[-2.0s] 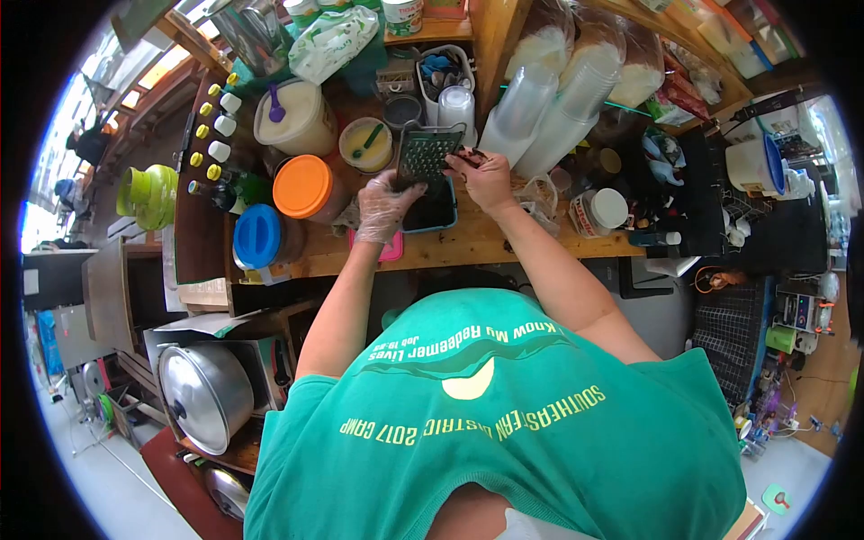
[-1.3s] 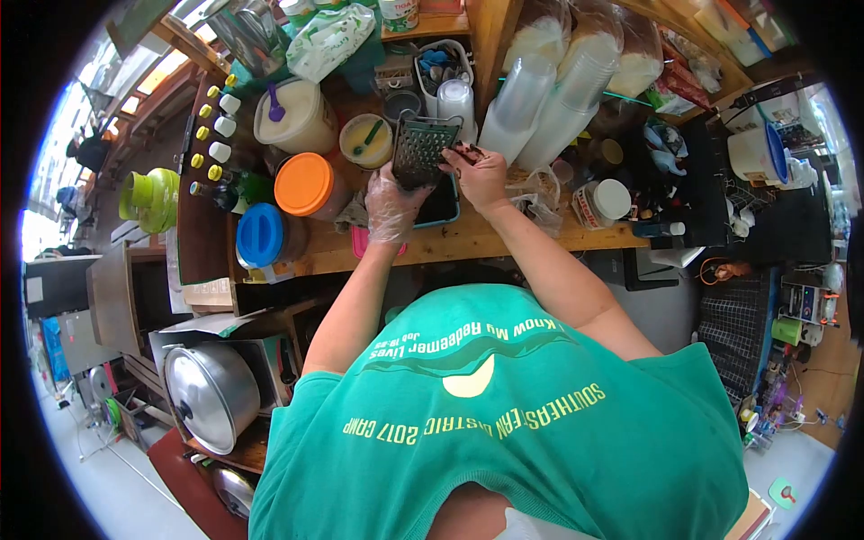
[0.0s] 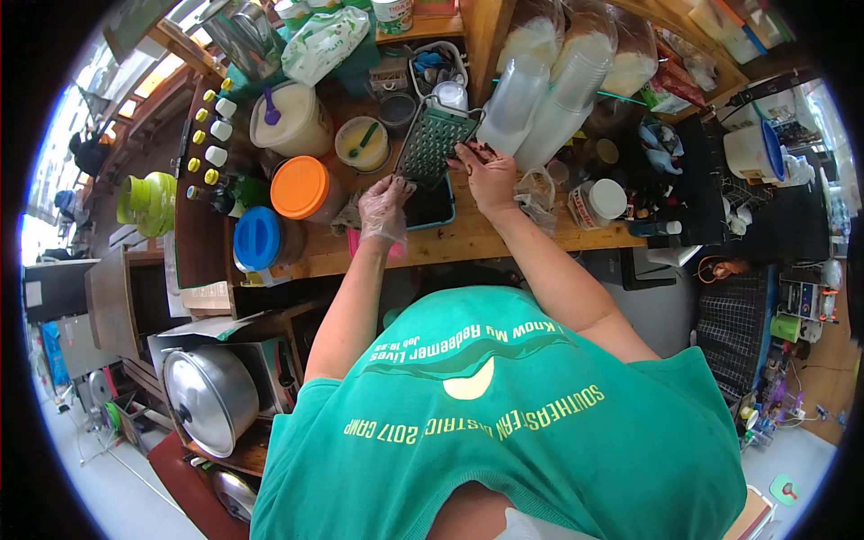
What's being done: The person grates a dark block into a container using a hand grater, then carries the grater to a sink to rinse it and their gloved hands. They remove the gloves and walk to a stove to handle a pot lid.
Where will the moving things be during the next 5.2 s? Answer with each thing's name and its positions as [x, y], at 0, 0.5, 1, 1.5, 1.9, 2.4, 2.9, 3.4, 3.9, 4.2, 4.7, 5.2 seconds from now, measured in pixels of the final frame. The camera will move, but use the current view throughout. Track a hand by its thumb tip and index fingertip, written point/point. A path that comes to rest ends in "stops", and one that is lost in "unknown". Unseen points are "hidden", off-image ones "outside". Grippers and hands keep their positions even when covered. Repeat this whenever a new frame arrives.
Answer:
flat metal hand grater: [432, 146] [437, 138] [439, 132] [437, 134] [437, 129] [444, 124] [432, 146] [439, 136] [449, 128] [470, 126] [487, 127] [477, 131]
left hand: [401, 176]/[399, 173] [418, 179]/[416, 179] [428, 197]/[426, 180] [431, 190]/[421, 178] [424, 184]/[420, 181] [412, 198]/[411, 192] [401, 174]/[399, 169] [428, 195]/[427, 179] [425, 206]/[425, 197] [441, 199]/[439, 192] [463, 196]/[449, 200] [436, 203]/[425, 199]
right hand: [461, 143]/[461, 141] [463, 138]/[468, 139] [468, 137]/[470, 134] [464, 138]/[463, 136] [466, 135]/[465, 133] [472, 132]/[474, 128] [456, 148]/[459, 146] [464, 136]/[465, 135] [477, 133]/[478, 131] [497, 132]/[495, 127] [513, 136]/[510, 136] [504, 139]/[502, 135]

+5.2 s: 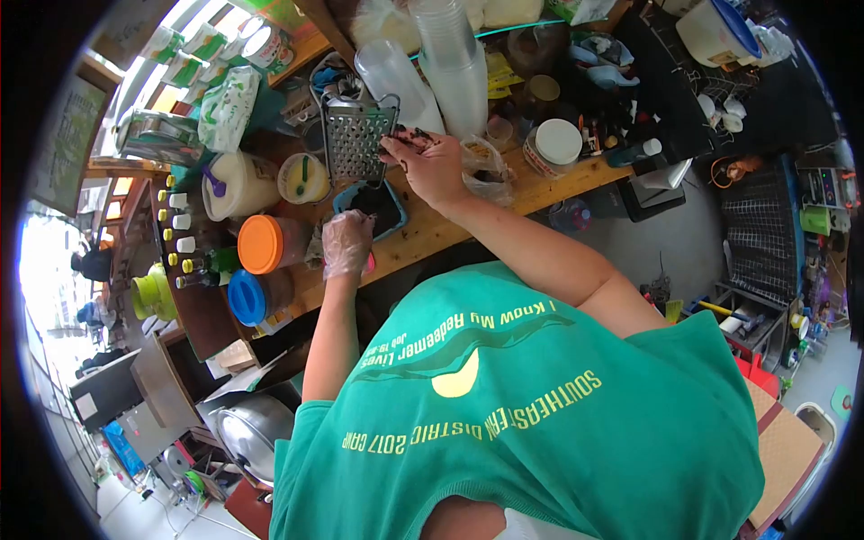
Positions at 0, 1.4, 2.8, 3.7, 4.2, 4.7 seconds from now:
flat metal hand grater: [358, 143] [357, 144] [442, 112] [383, 138] [319, 193] [282, 210]
left hand: [375, 215]/[365, 214] [370, 222]/[369, 212] [430, 180]/[421, 178] [330, 204]/[329, 192] [308, 210]/[306, 206] [278, 226]/[277, 224]
right hand: [389, 137]/[387, 134] [387, 140]/[387, 136] [474, 117]/[476, 119] [417, 141]/[418, 141] [340, 175]/[338, 174] [369, 218]/[360, 201]

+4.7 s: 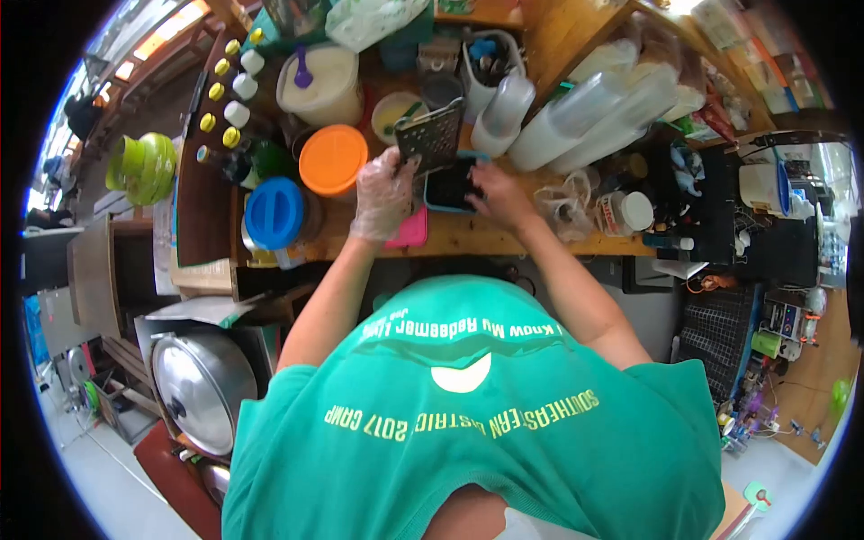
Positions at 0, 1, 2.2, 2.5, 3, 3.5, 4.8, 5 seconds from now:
flat metal hand grater: [431, 139] [412, 143] [736, 355] [747, 368] [738, 380] [702, 425] [683, 427] [683, 427]
left hand: [414, 152]/[414, 149] [441, 172]/[440, 170] [747, 378]/[745, 378] [757, 382]/[755, 381] [749, 391]/[747, 389] [724, 426]/[723, 425] [701, 471]/[701, 463] [701, 462]/[698, 460]
right hand: [473, 195]/[473, 176] [556, 202]/[542, 191] [709, 440]/[709, 434] [711, 439]/[711, 433] [721, 436]/[722, 431] [713, 455]/[715, 451] [698, 464]/[698, 460] [697, 464]/[697, 460]

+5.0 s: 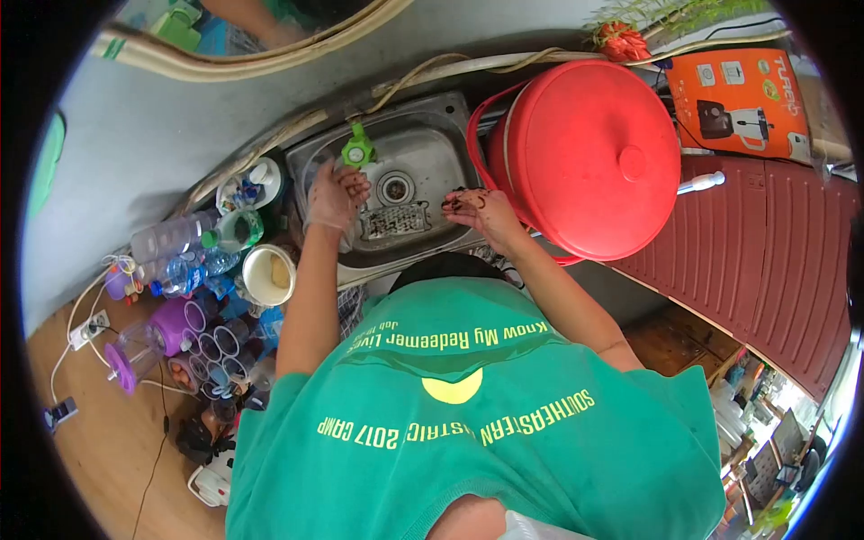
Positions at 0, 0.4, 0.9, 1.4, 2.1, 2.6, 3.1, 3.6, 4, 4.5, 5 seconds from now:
left hand: [333, 156]/[358, 165] [368, 158]/[388, 153] [385, 141]/[390, 142] [391, 166]/[392, 160] [349, 144]/[352, 137] [362, 143]/[372, 133] [338, 195]/[351, 188] [342, 217]/[355, 212] [345, 219]/[358, 214] [345, 226]/[357, 220] [349, 221]/[361, 216]
right hand: [462, 188]/[450, 195] [477, 194]/[467, 199] [483, 204]/[473, 208] [474, 202]/[463, 208] [469, 207]/[460, 211] [460, 202]/[451, 207] [382, 166]/[377, 167] [380, 155]/[377, 151] [390, 151]/[383, 149] [376, 145]/[368, 150] [367, 151]/[351, 161]

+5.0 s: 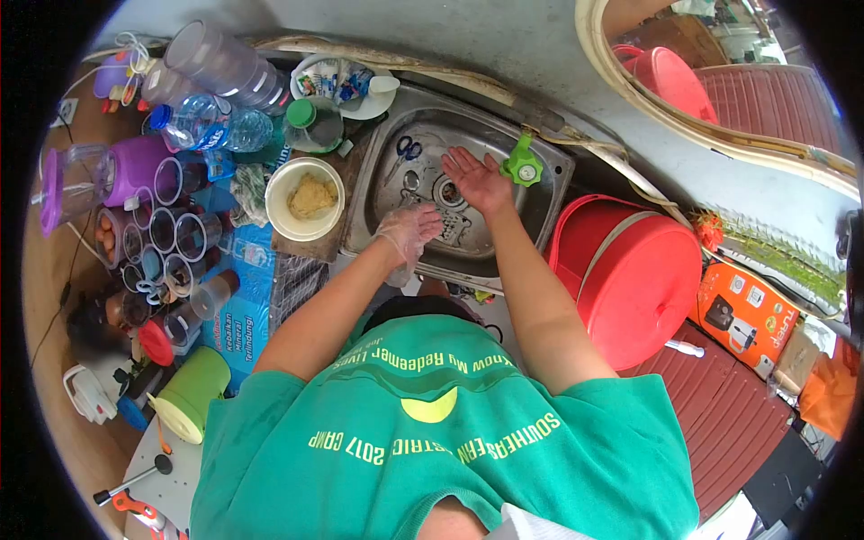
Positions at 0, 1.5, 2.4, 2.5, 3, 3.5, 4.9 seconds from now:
left hand: [423, 202]/[433, 205] [427, 203]/[435, 207] [420, 201]/[427, 205] [417, 201]/[427, 204] [441, 158]/[474, 169] [487, 185]/[491, 171] [488, 149]/[505, 151]
right hand: [485, 153]/[460, 146] [505, 157]/[495, 148] [470, 149]/[466, 161] [462, 153]/[462, 155] [501, 189]/[507, 173] [489, 229]/[493, 220] [553, 175]/[556, 162]

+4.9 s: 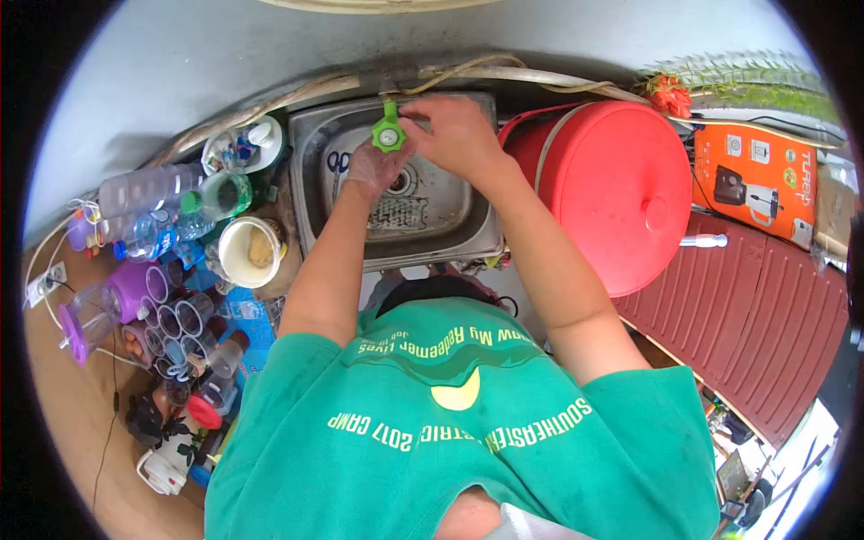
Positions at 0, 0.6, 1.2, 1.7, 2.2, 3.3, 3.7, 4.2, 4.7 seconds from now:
left hand: [379, 131]/[397, 123] [347, 171]/[370, 175] [292, 184]/[411, 189] [340, 208]/[467, 188] [304, 153]/[443, 140] [404, 169]/[490, 169] [422, 186]/[489, 176] [460, 193]/[469, 153] [466, 220]/[480, 184]
right hand: [405, 126]/[409, 111] [378, 143]/[397, 117] [422, 189]/[418, 180] [483, 178]/[479, 169] [476, 162]/[470, 164] [475, 167]/[472, 154] [505, 154]/[501, 145] [458, 186]/[462, 188] [492, 195]/[491, 195]

